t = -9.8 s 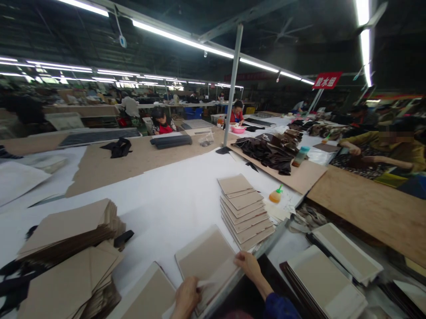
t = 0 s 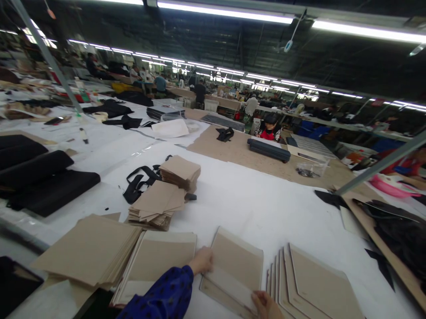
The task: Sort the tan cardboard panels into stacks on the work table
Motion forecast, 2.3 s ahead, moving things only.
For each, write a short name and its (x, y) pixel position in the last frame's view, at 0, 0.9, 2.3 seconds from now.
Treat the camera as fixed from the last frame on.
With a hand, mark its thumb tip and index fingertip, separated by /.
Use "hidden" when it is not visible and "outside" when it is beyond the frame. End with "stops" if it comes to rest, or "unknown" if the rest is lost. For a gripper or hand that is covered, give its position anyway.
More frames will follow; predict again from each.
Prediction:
left hand: (219, 258)/(216, 259) (216, 266)/(213, 264) (215, 265)/(213, 250)
right hand: (255, 292)/(254, 296) (255, 294)/(255, 299) (258, 291)/(255, 287)

